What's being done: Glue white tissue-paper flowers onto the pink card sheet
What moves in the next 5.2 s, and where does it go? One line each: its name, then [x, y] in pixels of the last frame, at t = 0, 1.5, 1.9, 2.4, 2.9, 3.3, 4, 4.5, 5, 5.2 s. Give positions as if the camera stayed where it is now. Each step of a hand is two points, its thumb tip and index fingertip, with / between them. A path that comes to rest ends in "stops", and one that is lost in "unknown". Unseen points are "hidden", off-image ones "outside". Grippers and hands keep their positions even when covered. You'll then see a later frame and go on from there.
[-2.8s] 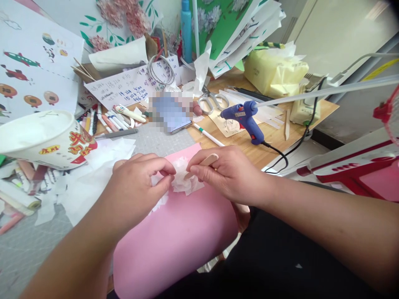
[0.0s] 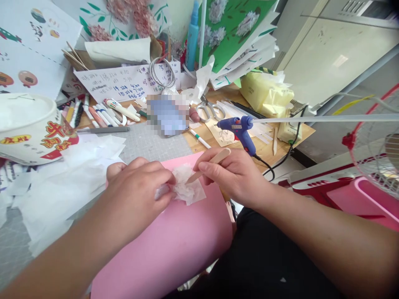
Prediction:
pointed wooden craft stick: [208, 166] [211, 169] [218, 166] [222, 171] [220, 157] [212, 158] stops
blue hot glue gun: [239, 126] [239, 126] [239, 126] [239, 126] [239, 126] [239, 126] [244, 206] [225, 221] [217, 222] [218, 223]
left hand: [168, 187]/[168, 192] [170, 192]/[174, 192] [172, 192]/[173, 192] [184, 197]/[182, 189] [176, 185]/[176, 197] [173, 193]/[177, 200] [174, 185]/[175, 197] stops
right hand: [198, 164]/[204, 187] [199, 168]/[208, 188] [205, 162]/[212, 181] [211, 168]/[216, 186] [225, 156]/[208, 155] [256, 139]/[253, 138] [245, 209]/[240, 208] [226, 202]/[235, 209] [223, 201]/[230, 209] [217, 212]/[225, 209]

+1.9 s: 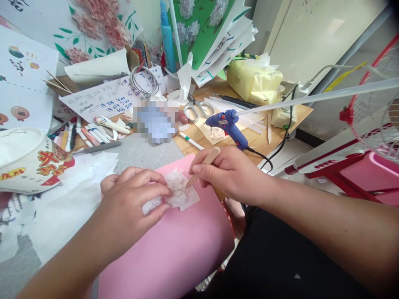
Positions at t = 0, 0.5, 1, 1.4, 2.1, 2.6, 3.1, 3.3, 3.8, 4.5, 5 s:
pointed wooden craft stick: [203, 169] [203, 175] [212, 156] [203, 158] stops
blue hot glue gun: [226, 121] [226, 121] [226, 121] [226, 121] [232, 207] [216, 224] [209, 226] [210, 227] [224, 233] [219, 213] [221, 193]
left hand: [167, 199]/[168, 199] [180, 203]/[177, 194] [169, 192]/[172, 204] [168, 200]/[173, 206] [168, 192]/[171, 203] [169, 193]/[173, 202] [169, 194]/[173, 200] [168, 193]/[172, 200] [167, 193]/[172, 200] [168, 195]/[171, 204] [166, 196]/[169, 207]
right hand: [191, 167]/[199, 185] [192, 174]/[200, 191] [217, 154]/[200, 156] [246, 132]/[243, 131] [238, 207]/[234, 207] [218, 203]/[230, 208] [216, 202]/[225, 209] [211, 214]/[221, 209] [221, 213]/[231, 212] [226, 208]/[234, 208] [231, 194]/[235, 199]

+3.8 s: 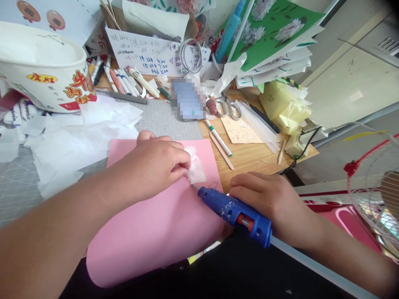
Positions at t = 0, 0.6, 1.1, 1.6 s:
blue hot glue gun: [237, 215] [232, 199] [234, 185] [234, 182]
left hand: [179, 166]/[180, 175] [182, 167]/[179, 177] [182, 167]/[178, 179] [183, 174]/[182, 173]
right hand: [232, 200]/[235, 204] [231, 199]/[239, 202] [236, 190]/[240, 195] [231, 185]/[238, 192]

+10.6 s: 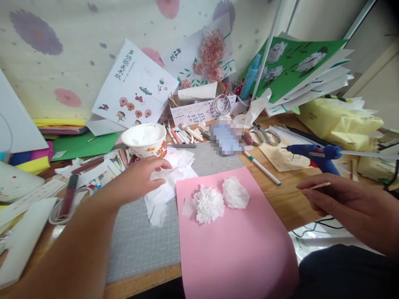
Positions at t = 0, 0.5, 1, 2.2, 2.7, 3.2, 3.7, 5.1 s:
pointed wooden craft stick: [315, 187] [306, 188] [374, 207] [259, 243] [302, 283] [311, 279] [319, 275] [287, 264]
small white tissue square: hidden [155, 168] [218, 197] [234, 193] stops
small white tissue square: hidden hidden hidden hidden hidden [169, 178] [189, 188] [236, 214]
left hand: [163, 181]/[168, 171] [165, 169]/[163, 173] [204, 189]/[201, 193] [224, 208]/[229, 200] [182, 171]/[179, 170] [171, 178]/[177, 179] [190, 182]/[187, 186] [232, 205]/[229, 206]
right hand: [297, 189]/[298, 192] [296, 190]/[291, 192] [341, 201]/[334, 203] [265, 250]/[258, 251] [307, 287]/[278, 272] unknown

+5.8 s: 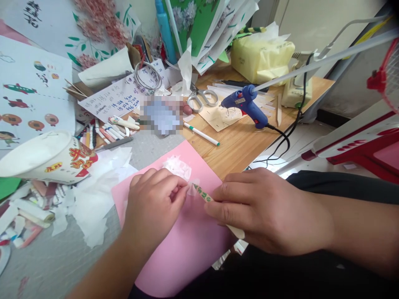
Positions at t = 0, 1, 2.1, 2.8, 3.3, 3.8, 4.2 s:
pointed wooden craft stick: [218, 210] [202, 193] [223, 174] [219, 177] [229, 176] [228, 178] [230, 165]
small white tissue square: [192, 187] [175, 182] stops
small white tissue square: hidden hidden hidden hidden [85, 206] [79, 203] [137, 184]
left hand: [181, 181]/[183, 190] [169, 194]/[167, 182] [57, 195]/[70, 194] [75, 193]/[82, 195] [89, 204]/[92, 196] [74, 200]/[83, 201] [110, 186]/[112, 196]
right hand: [221, 218]/[208, 214] [207, 199]/[188, 198] [221, 179]/[205, 186] [219, 181]/[200, 184] [227, 183]/[210, 185] [225, 182]/[207, 187] [223, 171]/[215, 174]

